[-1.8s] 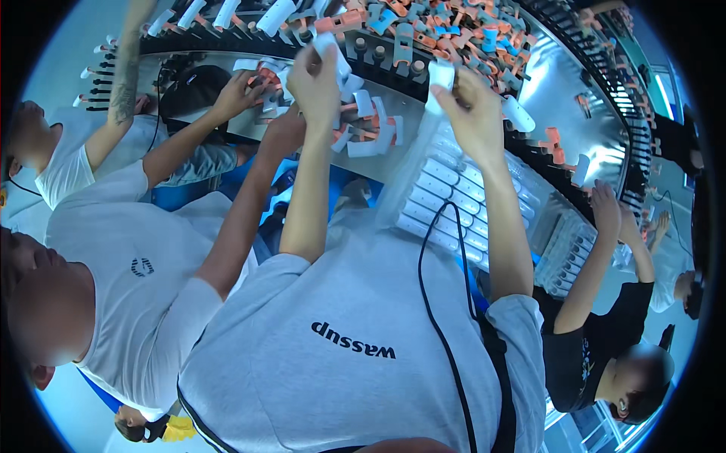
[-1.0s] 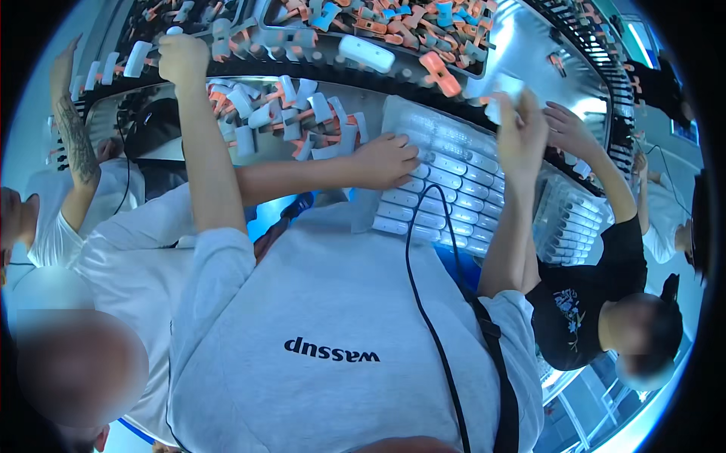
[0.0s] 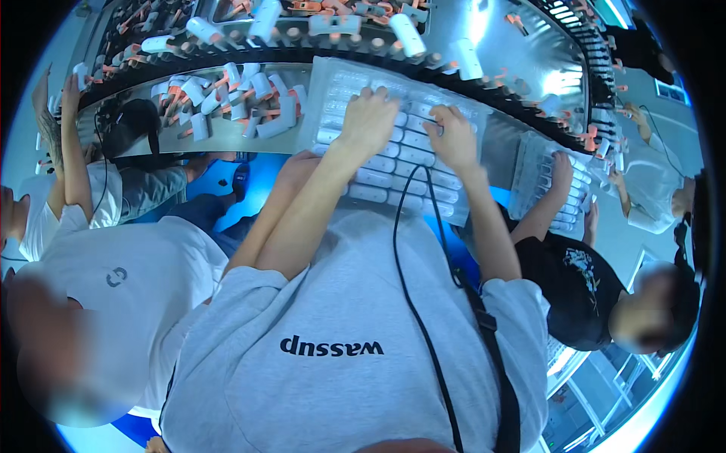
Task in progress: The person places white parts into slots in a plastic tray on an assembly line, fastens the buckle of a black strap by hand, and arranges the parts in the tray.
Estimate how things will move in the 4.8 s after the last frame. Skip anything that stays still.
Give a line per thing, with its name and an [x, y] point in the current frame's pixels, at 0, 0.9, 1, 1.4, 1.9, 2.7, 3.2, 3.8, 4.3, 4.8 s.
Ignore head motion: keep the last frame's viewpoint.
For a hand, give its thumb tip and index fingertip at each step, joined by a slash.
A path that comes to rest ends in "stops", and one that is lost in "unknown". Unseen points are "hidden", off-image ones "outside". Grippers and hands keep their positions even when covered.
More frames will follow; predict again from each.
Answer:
white plastic shell: hidden [191, 40] [184, 30] [164, 28] hidden hidden hidden hidden hidden hidden
white plastic shell: [427, 112] [399, 78] [419, 47] [360, 29] [255, 5] hidden hidden hidden hidden hidden
white plastic shell: hidden hidden hidden hidden hidden hidden [394, 116] [421, 128] [506, 123] [491, 66]
white plastic shell: hidden hidden hidden hidden hidden [447, 116] [445, 123] [462, 157] [492, 163] [537, 123]
left hand: [388, 114]/[394, 106] [185, 33]/[191, 39] [181, 25]/[180, 36] [172, 27]/[156, 39] [254, 100]/[249, 91] [385, 134]/[388, 128] [395, 110]/[400, 98] [429, 137]/[426, 122] [509, 134]/[507, 113] [498, 76]/[486, 60]
right hand: [430, 119]/[432, 113] [404, 86]/[405, 69] [415, 62]/[419, 44] [352, 26]/[363, 24] [238, 34]/outside [454, 116]/[453, 106] [455, 121]/[441, 114] [468, 155]/[460, 147] [498, 161]/[493, 153] [542, 121]/[540, 114]

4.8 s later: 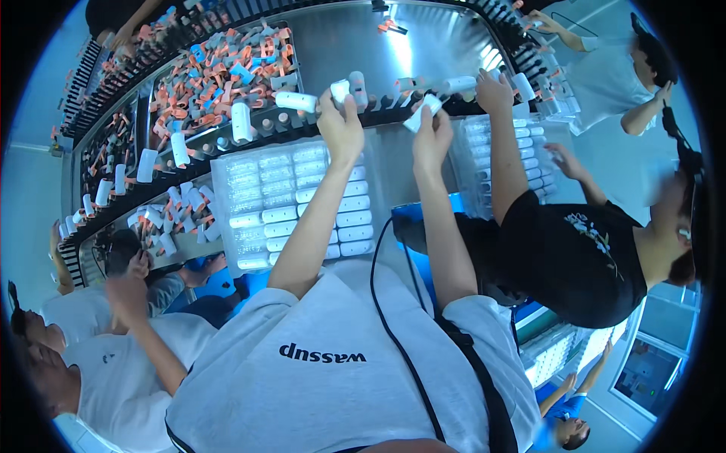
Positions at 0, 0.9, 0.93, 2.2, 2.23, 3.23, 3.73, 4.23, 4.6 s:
white plastic shell: hidden hidden hidden [411, 166] [409, 166] [438, 123] [404, 72] hidden hidden
white plastic shell: hidden [249, 218] [249, 218] [249, 218] [249, 218] [249, 218] [255, 210] [254, 216] [259, 179]
left hand: [349, 96]/[334, 89] [298, 167]/[300, 157] [305, 178]/[306, 169] [414, 111]/[407, 108] [409, 103]/[400, 102] [330, 177]/[330, 159] [250, 213]/[248, 203] [257, 225]/[255, 211] [256, 197]/[252, 179]
right hand: [425, 107]/[424, 100] [336, 144]/[332, 130] [339, 149]/[336, 138] [420, 161]/[412, 158] [419, 161]/[411, 158] [436, 120]/[436, 113] [401, 81]/[402, 63] [349, 174]/[346, 164] [356, 163]/[357, 151]

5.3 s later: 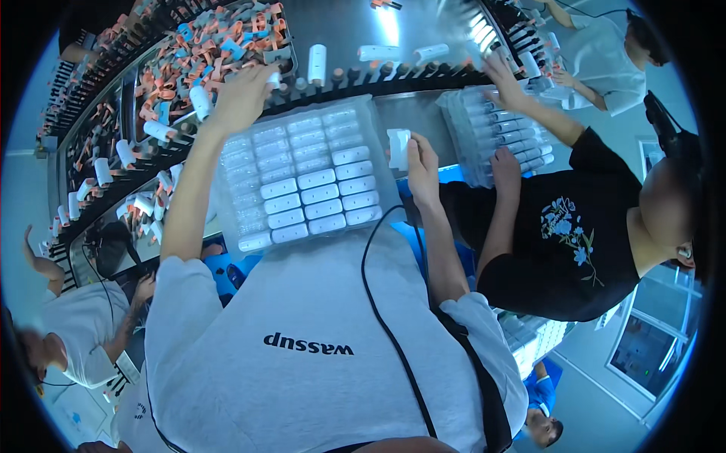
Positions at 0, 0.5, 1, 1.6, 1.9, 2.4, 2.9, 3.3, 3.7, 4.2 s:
white plastic shell: [398, 148] [423, 115] [419, 50] hidden hidden hidden hidden hidden hidden hidden
white plastic shell: [278, 188] [278, 188] [279, 194] [316, 179] [318, 179] [322, 176] [319, 172] [411, 83] [392, 43] hidden
white plastic shell: [351, 155] [351, 155] [351, 155] [349, 157] [348, 158] [348, 154] [389, 139] [414, 149] [426, 166] [403, 149]
left hand: [271, 88]/[280, 73] [228, 148]/[210, 132] [277, 201]/[275, 187] [315, 190]/[315, 175] [319, 190]/[319, 178] [318, 183]/[316, 173] [321, 184]/[309, 165] [412, 98]/[407, 74] [392, 56]/[386, 37] [326, 81]/[314, 47]
right hand: [412, 140]/[400, 134] [433, 108]/[422, 103] [418, 49]/[429, 45] [356, 140]/[354, 131] [353, 163]/[351, 152] [352, 160]/[349, 147] [390, 138]/[390, 127] [420, 144]/[411, 140] [429, 162]/[425, 157] [404, 149]/[400, 147]

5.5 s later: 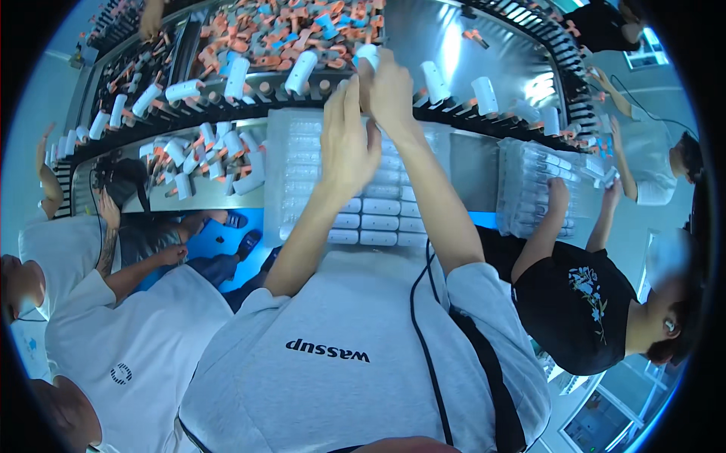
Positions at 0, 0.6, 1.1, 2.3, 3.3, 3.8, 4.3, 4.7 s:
white plastic shell: hidden [349, 185] [347, 181] [382, 67] hidden hidden hidden hidden
white plastic shell: hidden hidden [379, 199] [448, 179] [452, 185] [446, 190] [467, 179] [530, 112]
white plastic shell: hidden hidden hidden [422, 188] [422, 188] [421, 187] [410, 180] [406, 181]
left hand: [367, 121]/[356, 80] [342, 192]/[345, 178] [342, 187]/[344, 173] [380, 83]/[382, 46] [399, 208]/[404, 194] [413, 190]/[412, 180] [404, 180]/[406, 166] [404, 187]/[403, 172]
right hand: [364, 66]/[379, 60] [366, 156]/[367, 145] [383, 209]/[386, 199] [448, 186]/[444, 175] [452, 185]/[448, 174] [444, 192]/[443, 181] [466, 179]/[464, 170] [529, 112]/[532, 114]

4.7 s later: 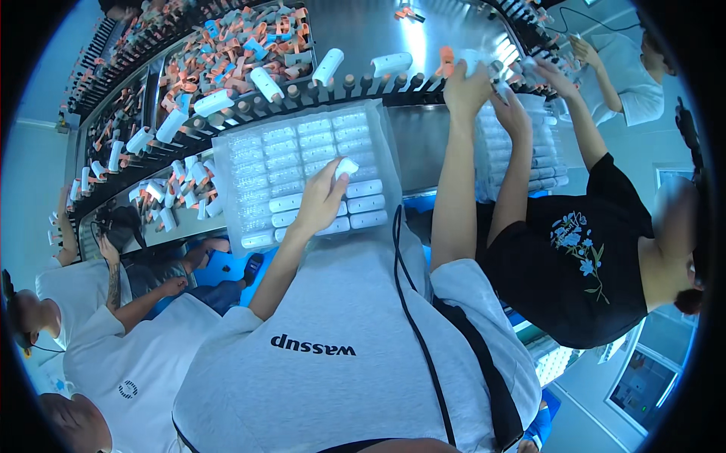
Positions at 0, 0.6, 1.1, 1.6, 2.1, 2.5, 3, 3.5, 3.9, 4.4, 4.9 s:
white plastic shell: [468, 60] [371, 47] hidden hidden hidden hidden hidden hidden hidden hidden hidden
white plastic shell: [345, 170] [322, 158] [300, 163] [354, 114] [370, 51] [315, 63] hidden hidden hidden hidden hidden
white plastic shell: [364, 188] [364, 188] [359, 190] [375, 171] [415, 138] [362, 59] hidden hidden hidden hidden hidden
white plastic shell: hidden hidden hidden hidden hidden hidden hidden hidden hidden [252, 218] [350, 173]
white plastic shell: hidden hidden hidden hidden hidden hidden hidden hidden [282, 207] [316, 175] [387, 150]
left hand: [345, 176]/[344, 162] [320, 163]/[326, 147] [304, 170]/[301, 152] [363, 129]/[352, 103] [376, 72]/[360, 55] [326, 80]/[305, 56] [280, 138]/[268, 113] [256, 229]/[254, 222] [271, 250]/[266, 237] [254, 219]/[251, 207] [348, 181]/[356, 165]
right hand: [466, 59]/[473, 61] [357, 64]/[390, 44] [359, 194]/[358, 187] [379, 163]/[378, 155] [409, 138]/[408, 128] [357, 70]/[353, 53] [274, 90]/[280, 54] [291, 207]/[288, 195] [290, 211]/[289, 199] [318, 183]/[316, 167] [384, 157]/[384, 145]

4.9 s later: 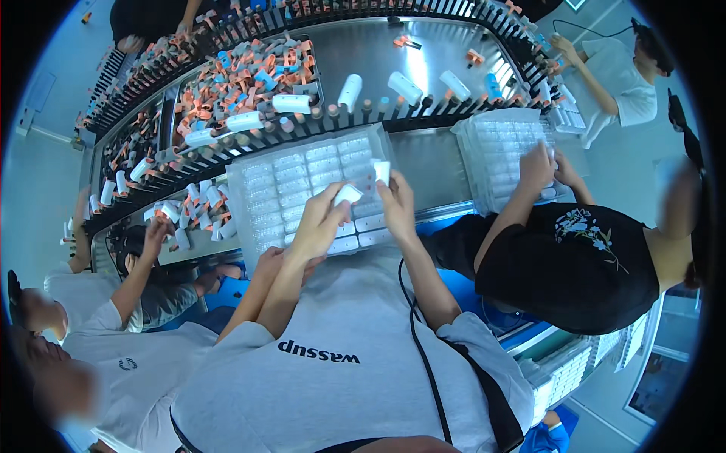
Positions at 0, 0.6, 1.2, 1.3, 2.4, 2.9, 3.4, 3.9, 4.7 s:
white plastic shell: [346, 196] [380, 171] [352, 80] [350, 79] hidden hidden hidden hidden hidden
white plastic shell: [381, 174] [421, 137] [402, 132] [404, 132] [373, 132] [383, 150] [440, 139] [437, 79] [324, 109]
left hand: [345, 202]/[352, 188] [392, 180]/[382, 158] [362, 90]/[347, 89] [360, 89]/[345, 88] [246, 137]/[211, 113] [291, 165]/[290, 151] [330, 199]/[333, 191] [330, 206]/[334, 198] [300, 205]/[303, 197]
right hand: [379, 180]/[379, 170] [421, 138]/[421, 129] [399, 133]/[403, 122] [401, 134]/[404, 123] [374, 133]/[374, 123] [387, 155]/[383, 147] [442, 134]/[441, 133] [440, 89]/[430, 71] [334, 122]/[326, 84]

